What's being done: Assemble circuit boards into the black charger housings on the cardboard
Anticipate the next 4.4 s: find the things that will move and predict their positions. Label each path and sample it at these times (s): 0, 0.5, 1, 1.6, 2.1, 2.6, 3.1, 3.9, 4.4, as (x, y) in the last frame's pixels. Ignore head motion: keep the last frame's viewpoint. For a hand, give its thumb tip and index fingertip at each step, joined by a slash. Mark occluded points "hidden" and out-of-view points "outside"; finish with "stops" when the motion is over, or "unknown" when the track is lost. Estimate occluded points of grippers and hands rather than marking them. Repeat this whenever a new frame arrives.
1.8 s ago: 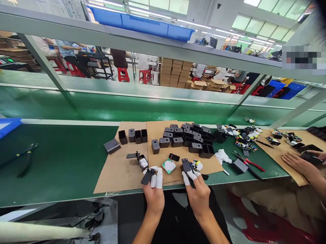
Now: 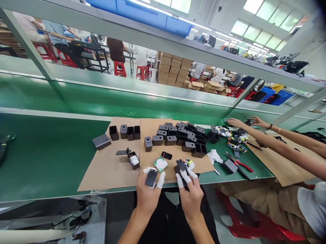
black charger housing with board inside: (181, 169) (181, 167) (174, 167) (172, 170) (182, 182) (182, 174) (182, 166) (173, 166) (173, 168)
circuit board with yellow part and black cover: (152, 178) (156, 166) (152, 168) (150, 168) (152, 166) (154, 167) (153, 168) (154, 166) (153, 164)
left hand: (161, 173)/(157, 172) (157, 168)/(158, 164) (157, 165)/(155, 161) stops
right hand: (182, 177)/(180, 170) (183, 172)/(182, 167) (174, 173)/(172, 164) (171, 174)/(173, 169) (190, 182)/(183, 174) (187, 177)/(191, 168) (184, 174)/(186, 168) (175, 175)/(173, 168) (173, 175)/(172, 170)

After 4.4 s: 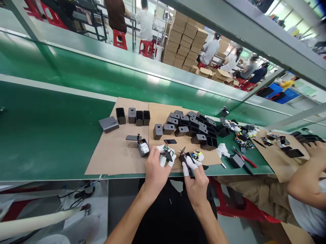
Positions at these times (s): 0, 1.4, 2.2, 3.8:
black charger housing with board inside: (185, 160) (182, 153) (194, 145) (194, 145)
circuit board with yellow part and black cover: (167, 155) (154, 177) (185, 189) (125, 155)
green circuit board with white pad: hidden hidden (214, 177) (200, 180)
left hand: (170, 157)/(169, 152) (169, 167)/(159, 170) (198, 182)/(183, 173) (185, 173)/(169, 168)
right hand: (185, 167)/(184, 162) (181, 155)/(187, 147) (219, 179)/(208, 163) (195, 189)/(196, 165)

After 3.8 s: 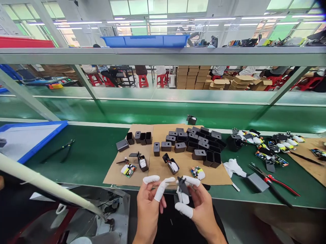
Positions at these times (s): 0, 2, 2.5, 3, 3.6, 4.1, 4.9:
green circuit board with white pad: (182, 194) (183, 165) stops

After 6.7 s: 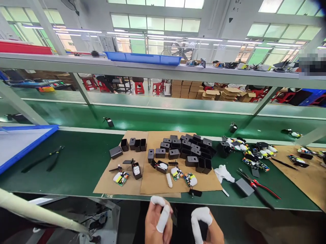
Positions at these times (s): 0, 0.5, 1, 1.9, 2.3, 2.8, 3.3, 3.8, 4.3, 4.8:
left hand: (166, 208)/(165, 211) (149, 207)/(149, 206) (143, 193)/(143, 187) (159, 195)/(158, 193) (165, 202)/(161, 199) (167, 209)/(163, 205) (165, 208)/(162, 207) (169, 213)/(165, 212) (178, 226)/(173, 216) (178, 228)/(181, 225)
right hand: (196, 218)/(192, 217) (163, 189)/(167, 187) (158, 193)/(154, 194) (174, 209)/(165, 202) (180, 217)/(177, 202) (181, 215)/(177, 208) (182, 218)/(178, 212) (179, 227)/(175, 212) (178, 228)/(172, 222) (184, 222)/(180, 224)

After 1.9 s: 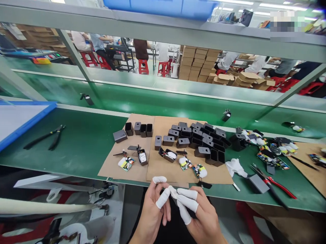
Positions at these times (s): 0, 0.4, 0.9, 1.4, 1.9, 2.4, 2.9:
left hand: (168, 186)/(166, 182) (176, 195)/(170, 189) (178, 203)/(172, 195) (176, 202)/(171, 198) (181, 209)/(175, 203) (192, 223)/(184, 209) (190, 223)/(192, 218)
right hand: (184, 202)/(176, 196) (192, 212)/(190, 197) (194, 211)/(190, 204) (196, 215)/(193, 211) (194, 226)/(192, 213) (191, 226)/(186, 220) (199, 221)/(194, 223)

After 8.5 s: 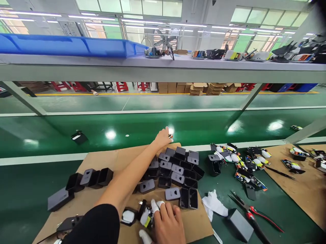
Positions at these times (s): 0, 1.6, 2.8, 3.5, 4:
green circuit board with white pad: (170, 134) (215, 242) outside hidden hidden
empty black charger housing: (173, 195) (170, 198) outside outside outside
left hand: (174, 137)/(172, 133) (162, 214)/(166, 206) outside outside outside
right hand: (147, 219)/(152, 213) (217, 234)/(212, 221) unknown

